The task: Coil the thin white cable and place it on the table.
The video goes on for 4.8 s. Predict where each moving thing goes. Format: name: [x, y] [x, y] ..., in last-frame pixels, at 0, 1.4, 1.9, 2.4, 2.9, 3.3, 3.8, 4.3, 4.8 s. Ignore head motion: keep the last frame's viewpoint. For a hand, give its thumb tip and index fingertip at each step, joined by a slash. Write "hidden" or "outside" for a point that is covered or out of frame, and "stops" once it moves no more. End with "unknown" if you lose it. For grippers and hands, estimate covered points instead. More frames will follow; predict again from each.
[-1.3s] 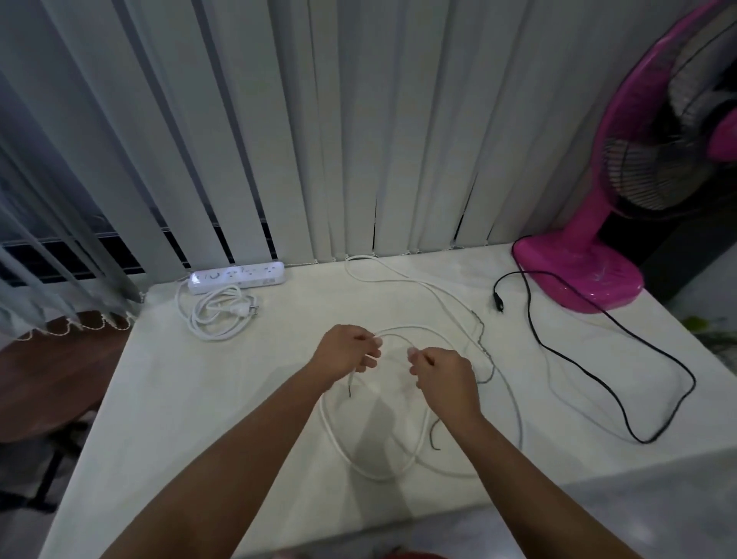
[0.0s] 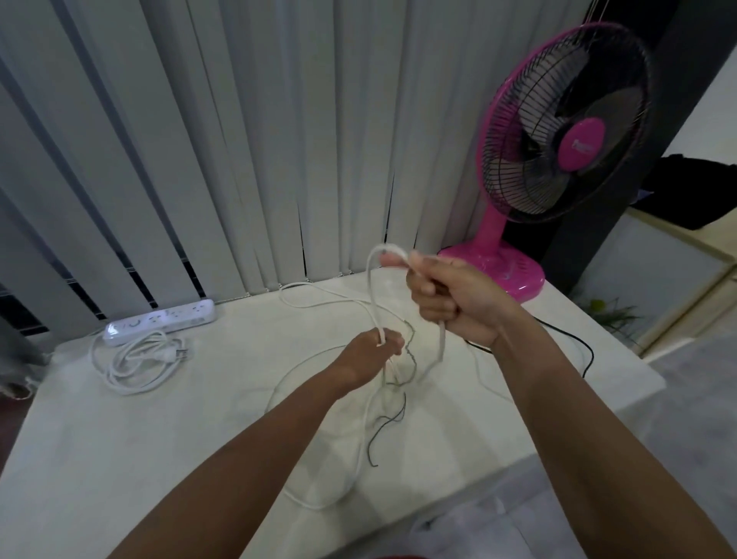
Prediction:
thin white cable: [378, 323] [372, 345] [353, 246] [397, 282] [402, 267] [407, 237] [434, 186] [424, 241] [415, 272]
left hand: [402, 339]/[404, 350] [367, 291]/[364, 330] [347, 325]/[344, 348] [387, 289]/[392, 293] [390, 231]/[367, 259] [369, 219]/[369, 260] [370, 277]/[374, 285] [435, 236]/[434, 241] [377, 222]/[353, 256]
right hand: [408, 255]/[380, 261] [391, 293]/[376, 315] [419, 182]/[407, 188] [395, 201]/[393, 219] [402, 246]/[413, 262] [428, 185]/[437, 199] [468, 137]/[472, 142] [407, 206]/[407, 231] [401, 239]/[415, 263]

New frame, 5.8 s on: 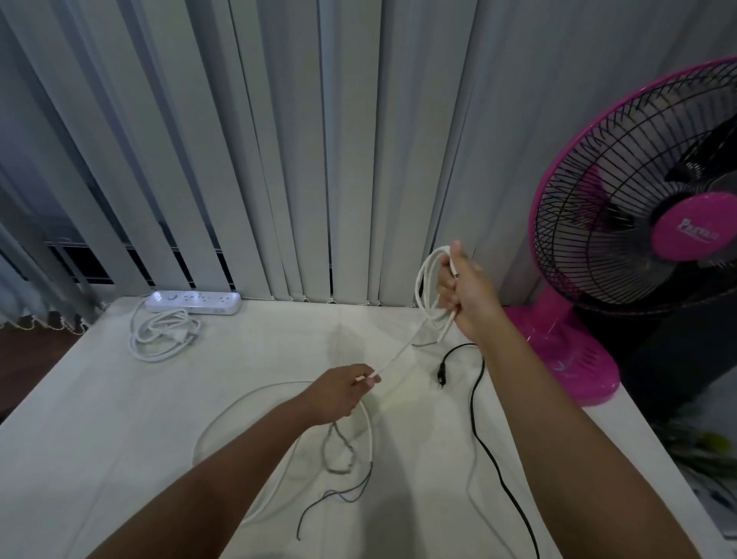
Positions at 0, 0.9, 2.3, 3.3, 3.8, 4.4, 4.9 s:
thin white cable: [428, 300] [379, 371] [408, 278] [372, 350] [369, 371] [433, 237] [406, 286]
left hand: [375, 376]/[378, 385] [357, 303]/[328, 334] [340, 316]/[335, 333] [327, 296]/[318, 320] [349, 285]/[320, 327] [338, 341]/[335, 354] [371, 299]/[353, 315]
right hand: [454, 243]/[444, 265] [366, 316]/[373, 355] [453, 254]/[450, 265] [357, 304]/[360, 334] [362, 312]/[367, 346] [485, 191]/[462, 207] [372, 284]/[371, 286]

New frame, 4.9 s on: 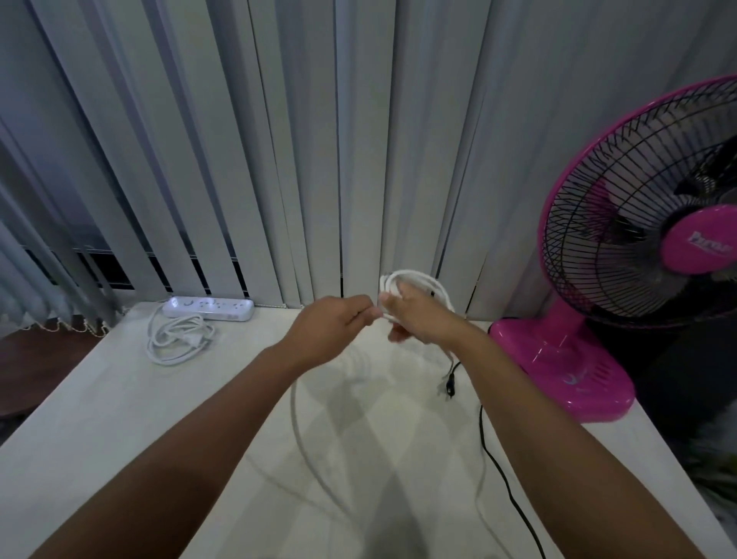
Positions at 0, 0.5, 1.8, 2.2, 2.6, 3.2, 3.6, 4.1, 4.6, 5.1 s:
thin white cable: [415, 294] [380, 323] [397, 275] [438, 275] [400, 303] [395, 284] [413, 276] [408, 292] [397, 318] [377, 346]
left hand: [380, 306]/[363, 321] [344, 265]/[374, 296] [354, 277]/[385, 309] [388, 377]/[393, 378] [387, 303]/[372, 317] [350, 281]/[352, 308] [370, 315]/[373, 315] [399, 323]/[400, 319] [399, 314]/[394, 321] [393, 297]/[387, 300]
right hand: [381, 292]/[381, 294] [395, 258]/[395, 298] [437, 252]/[427, 259] [453, 243]/[441, 261] [395, 284]/[393, 302] [429, 233]/[419, 262] [453, 235]/[438, 263] [427, 254]/[413, 277] [401, 272]/[391, 298] [388, 291]/[366, 320]

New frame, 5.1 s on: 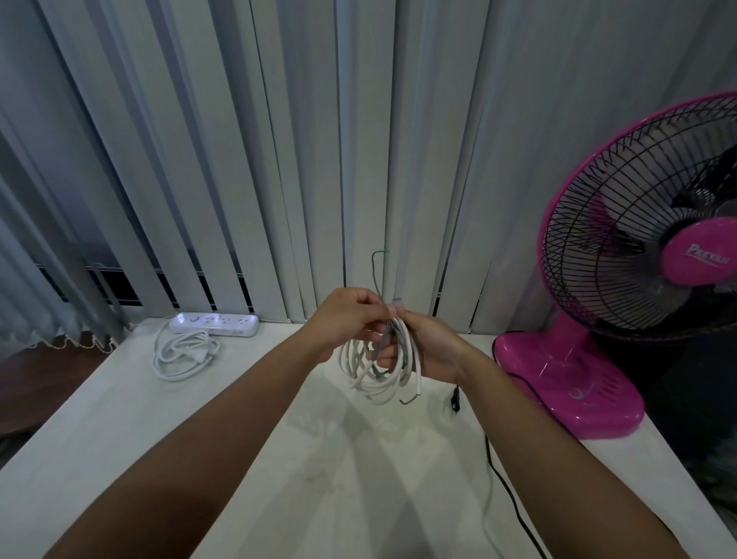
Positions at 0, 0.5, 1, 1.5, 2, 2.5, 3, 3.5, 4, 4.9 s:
thin white cable: [380, 361] [385, 370] [393, 371] [397, 378] [403, 378] [402, 376] [407, 369] [414, 370] [403, 375] [400, 380]
left hand: [395, 311]/[389, 315] [379, 320]/[362, 292] [373, 315]/[387, 319] [380, 320]/[375, 326] [374, 337]/[381, 333] [374, 330]/[368, 330] [369, 332]/[374, 330] [379, 340]/[382, 333] [372, 341]/[367, 346] [368, 364]/[358, 361]
right hand: [391, 306]/[368, 334] [389, 316]/[384, 346] [396, 316]/[405, 342] [390, 325]/[403, 350] [396, 326]/[408, 353] [398, 323]/[411, 348] [407, 316]/[418, 341] [415, 319]/[424, 344] [401, 322]/[410, 348] [398, 325]/[409, 348]

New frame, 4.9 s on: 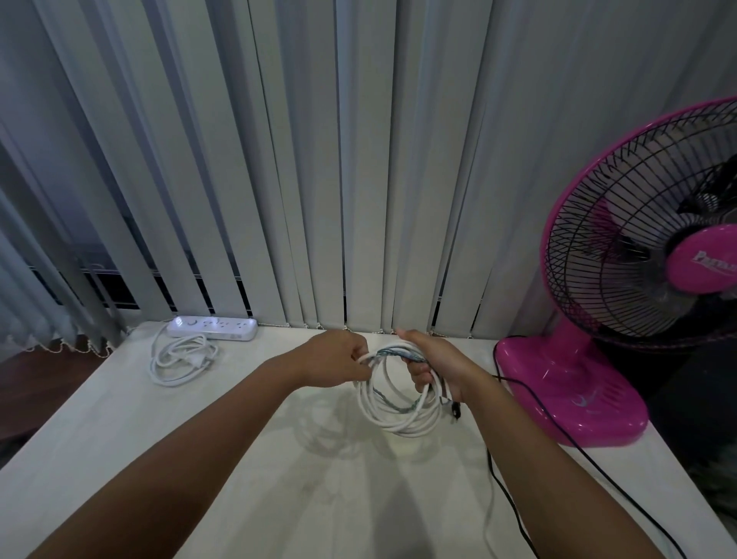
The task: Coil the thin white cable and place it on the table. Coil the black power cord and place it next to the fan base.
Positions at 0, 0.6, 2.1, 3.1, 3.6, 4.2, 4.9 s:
thin white cable: [400, 388] [406, 388] [346, 380] [324, 347] stops
black power cord: [494, 475] [494, 475] [494, 475] [494, 475] [494, 475] [494, 475] [504, 354]
left hand: [368, 371]/[358, 369] [374, 359]/[378, 340] [325, 366]/[331, 366] [309, 345]/[300, 345] [321, 361]/[304, 339] [323, 361]/[304, 332] [392, 387]/[405, 367]
right hand: [398, 332]/[409, 355] [409, 334]/[415, 356] [373, 351]/[362, 364] [344, 335]/[345, 337] [330, 352]/[344, 331] [332, 350]/[343, 330] [452, 398]/[460, 385]

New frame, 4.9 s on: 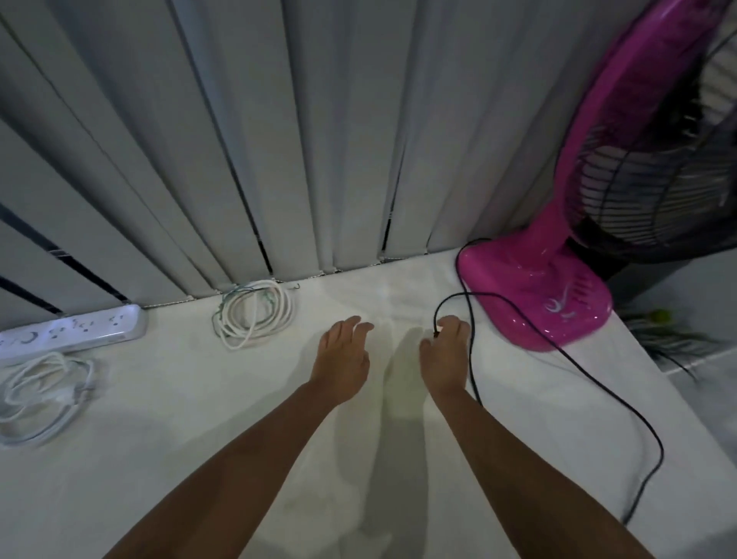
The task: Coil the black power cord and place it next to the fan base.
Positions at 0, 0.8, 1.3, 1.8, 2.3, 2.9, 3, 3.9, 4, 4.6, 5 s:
black power cord: [518, 313] [547, 395] [443, 390] [417, 415] [446, 487] [537, 401] [533, 406] [528, 361] [557, 333] [546, 361] [551, 373]
left hand: [361, 352]/[369, 322] [400, 349]/[406, 360] [471, 450]/[446, 496] [449, 521]/[417, 532] [507, 498]/[481, 514] [596, 386]/[598, 427] [604, 386]/[594, 434] [543, 335]/[503, 400] [538, 368]/[505, 419] [593, 452]/[568, 459] [607, 423]/[618, 428]
right hand: [432, 344]/[437, 325] [425, 364]/[435, 375] [711, 186]/[664, 213] [459, 464]/[425, 448] [515, 518]/outside [677, 450]/[663, 453] [651, 405]/[647, 457] [692, 382]/[703, 414] outside [616, 357]/[619, 389] [617, 374]/[617, 408]

